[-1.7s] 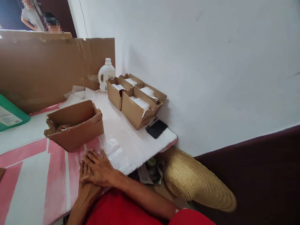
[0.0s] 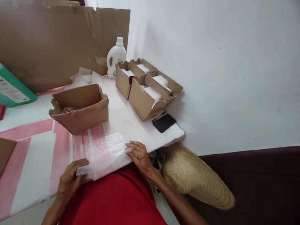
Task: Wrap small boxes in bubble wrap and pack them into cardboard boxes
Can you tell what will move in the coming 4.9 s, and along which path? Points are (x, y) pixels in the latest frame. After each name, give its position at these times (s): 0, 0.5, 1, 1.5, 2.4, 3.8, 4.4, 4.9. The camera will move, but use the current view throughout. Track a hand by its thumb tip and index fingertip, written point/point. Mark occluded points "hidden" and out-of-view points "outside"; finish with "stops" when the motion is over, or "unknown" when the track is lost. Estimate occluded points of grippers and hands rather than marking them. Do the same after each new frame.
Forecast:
clear bubble wrap sheet: (104, 156) (101, 151) (101, 150) (100, 149) (107, 148) (111, 148) (110, 149) (109, 145)
left hand: (82, 171)/(86, 164) (86, 161)/(83, 164) (87, 160)/(84, 154) (93, 172)/(98, 162) (96, 167)/(106, 163) (104, 157)/(102, 148) (104, 160)/(108, 157) (105, 151)/(106, 139)
right hand: (127, 153)/(125, 152) (123, 142)/(125, 147) (121, 141)/(125, 146) (98, 163)/(102, 149) (108, 161)/(107, 158) (120, 156)/(120, 161) (120, 157)/(117, 154) (115, 140)/(115, 141)

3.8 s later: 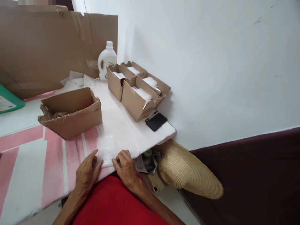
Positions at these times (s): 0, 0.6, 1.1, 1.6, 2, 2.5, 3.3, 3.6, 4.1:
clear bubble wrap sheet: (106, 151) (105, 152) (104, 148) (105, 150) (89, 131) (66, 105) (85, 87) stops
open cardboard box with mixed packets: (71, 115) (71, 115) (71, 115) (71, 115) (71, 115) (71, 115) (71, 115) (93, 112) (94, 111)
left hand: (100, 161)/(96, 152) (100, 164)/(104, 160) (100, 155)/(101, 143) (102, 158)/(105, 146) (80, 140)/(89, 133) (63, 108)/(67, 110) (49, 130)/(43, 119) (77, 128)/(70, 116) (72, 122)/(71, 115)
right hand: (115, 158)/(116, 164) (115, 160)/(112, 157) (110, 143)/(110, 143) (106, 156)/(104, 143) (99, 131)/(96, 131) (77, 105)/(77, 105) (104, 90)/(102, 87) (113, 115)/(114, 108) (111, 124)/(120, 110)

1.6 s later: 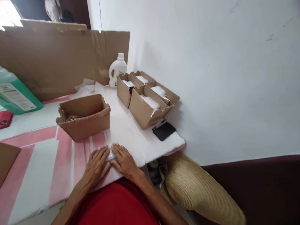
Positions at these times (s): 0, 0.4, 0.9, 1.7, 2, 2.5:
clear bubble wrap sheet: (111, 154) (100, 134) (81, 108) (100, 94) stops
open cardboard box with mixed packets: (84, 119) (84, 119) (84, 119) (84, 119) (102, 116) (104, 116)
left hand: (108, 162)/(111, 150) (90, 142)/(99, 136) (77, 111)/(80, 113) (63, 130)/(59, 120) (87, 130)/(82, 118) (83, 124)/(82, 117)
right hand: (111, 161)/(111, 147) (107, 135)/(105, 134) (89, 109)/(89, 109) (115, 96)/(112, 93) (121, 120)/(122, 113) (119, 129)/(128, 116)

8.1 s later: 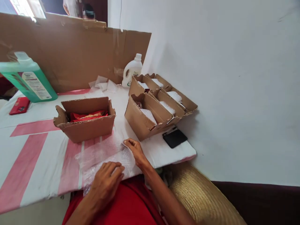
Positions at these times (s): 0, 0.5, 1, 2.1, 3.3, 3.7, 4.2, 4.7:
clear bubble wrap sheet: (103, 161) (108, 155) (106, 148) (110, 170) (105, 164) (105, 164) (107, 160) (103, 160)
right hand: (123, 142)/(124, 146) (80, 179)/(80, 168) (80, 168)/(87, 149) (137, 177)/(129, 161) (132, 156)/(134, 161) (131, 153)/(134, 159) (131, 153)/(133, 155) (117, 178)/(119, 157)

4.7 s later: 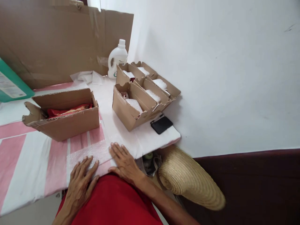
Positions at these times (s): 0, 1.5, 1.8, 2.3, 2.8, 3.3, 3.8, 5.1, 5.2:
clear bubble wrap sheet: (91, 155) (105, 149) (103, 151) (105, 149) (101, 154) (102, 151) (105, 155) stops
left hand: (94, 174)/(98, 162) (98, 175)/(101, 163) (86, 180)/(93, 172) (89, 175)/(96, 171) (90, 174)/(92, 169) (97, 160)/(95, 157) (99, 167)/(104, 161) (105, 161)/(106, 147) (106, 162)/(106, 147)
right hand: (107, 170)/(108, 149) (118, 151)/(115, 143) (117, 152)/(114, 144) (100, 173)/(100, 166) (110, 166)/(108, 167) (115, 156)/(113, 154) (113, 158)/(113, 149) (100, 162)/(103, 143) (99, 165)/(103, 144)

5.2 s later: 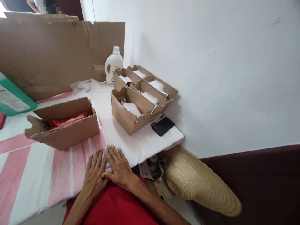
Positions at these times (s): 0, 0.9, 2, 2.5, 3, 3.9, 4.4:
clear bubble wrap sheet: (106, 160) (67, 109) (110, 60) stops
open cardboard box with red packets: (65, 124) (65, 124) (63, 131) (77, 124) (62, 119) (111, 82) (113, 89)
left hand: (108, 169)/(107, 153) (50, 120)/(58, 115) (40, 125)/(46, 116) unknown
right hand: (100, 173)/(103, 150) (75, 114)/(71, 115) (92, 103)/(92, 97) (95, 138)/(100, 119) (83, 138)/(87, 117) (97, 105)/(111, 96) (96, 114)/(110, 104)

